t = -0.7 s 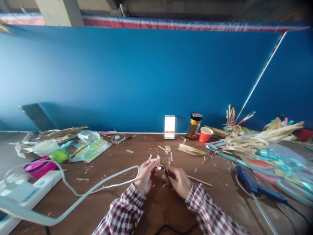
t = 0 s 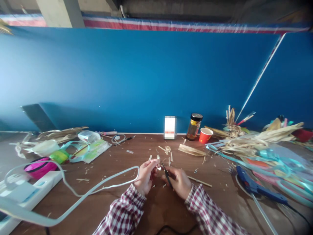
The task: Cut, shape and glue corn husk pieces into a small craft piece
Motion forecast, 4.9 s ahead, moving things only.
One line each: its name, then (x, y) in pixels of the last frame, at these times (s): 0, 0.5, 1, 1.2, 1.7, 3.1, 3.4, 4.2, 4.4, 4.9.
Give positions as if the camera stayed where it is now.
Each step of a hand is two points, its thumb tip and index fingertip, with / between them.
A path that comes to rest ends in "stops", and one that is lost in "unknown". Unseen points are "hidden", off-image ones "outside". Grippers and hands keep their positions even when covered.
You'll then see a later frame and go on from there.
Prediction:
right hand: (161, 176)/(159, 171) (163, 174)/(161, 167) (164, 173)/(164, 164) (162, 177)/(162, 171) (162, 178)/(161, 174) (162, 176)/(159, 171) (162, 176)/(159, 171) (162, 176)/(159, 172) stops

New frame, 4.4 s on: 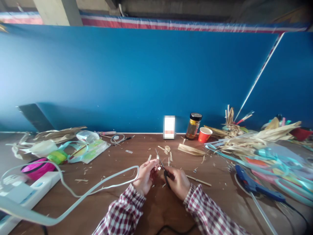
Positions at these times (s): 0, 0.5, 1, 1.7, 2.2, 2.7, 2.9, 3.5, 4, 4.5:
black-handled scissors: (164, 171) (165, 171) (164, 171) (167, 169) (171, 165) (172, 164) stops
small corn husk piece: (158, 162) (158, 162) (158, 162) (157, 161) (158, 165) (164, 168) (165, 167) (165, 168) (165, 163) (163, 165)
left hand: (158, 160)/(158, 162) (158, 160)/(158, 162) (157, 160)/(157, 161) (156, 159)/(156, 162) (167, 172)/(167, 173) (163, 162)/(163, 164) (164, 163)/(160, 164) (165, 164)/(162, 162) (165, 163)/(158, 158) (163, 163)/(156, 160)
right hand: (162, 175)/(159, 173) (162, 176)/(159, 174) (163, 176)/(158, 173) (165, 174)/(161, 171) (166, 170)/(166, 160) (166, 170)/(167, 162) stops

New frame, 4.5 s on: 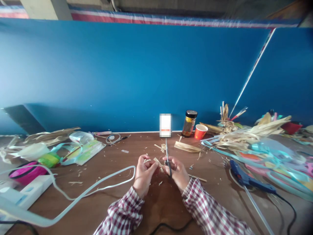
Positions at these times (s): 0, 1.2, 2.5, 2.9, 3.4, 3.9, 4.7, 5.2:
black-handled scissors: (168, 161) (167, 161) (161, 172) stops
small corn husk piece: (159, 163) (160, 160) (148, 159) stops
left hand: (159, 161)/(152, 159) (163, 164)/(161, 161) (149, 158)/(147, 160) (151, 158)/(150, 160) stops
right hand: (162, 167)/(164, 160) (161, 169)/(163, 161) (155, 178)/(156, 173) stops

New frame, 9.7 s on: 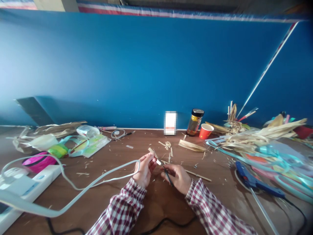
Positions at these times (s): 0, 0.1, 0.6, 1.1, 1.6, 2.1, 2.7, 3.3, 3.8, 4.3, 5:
black-handled scissors: (165, 170) (165, 170) (165, 169) (165, 170) (165, 170) (172, 161) (175, 157) (173, 158) (171, 159) (168, 166) (166, 166)
small corn husk piece: (154, 153) (154, 153) (153, 153) (153, 154) (153, 154) (155, 155) (163, 159) (166, 159) (161, 157) stops
left hand: (154, 153)/(154, 155) (153, 153)/(153, 155) (153, 153)/(153, 155) (153, 153)/(153, 155) (153, 153)/(153, 155) (157, 154)/(156, 156) (163, 158)/(161, 160) (165, 160)/(167, 159) (165, 159)/(164, 161) (161, 156)/(159, 157) (162, 155)/(160, 158)
right hand: (159, 176)/(159, 173) (159, 176)/(159, 173) (159, 175)/(159, 173) (159, 175)/(159, 172) (159, 175)/(159, 171) (166, 165)/(166, 158) (170, 160)/(170, 154) (170, 162)/(167, 157) (167, 162)/(166, 159) (162, 172)/(161, 165) (163, 172)/(161, 168)

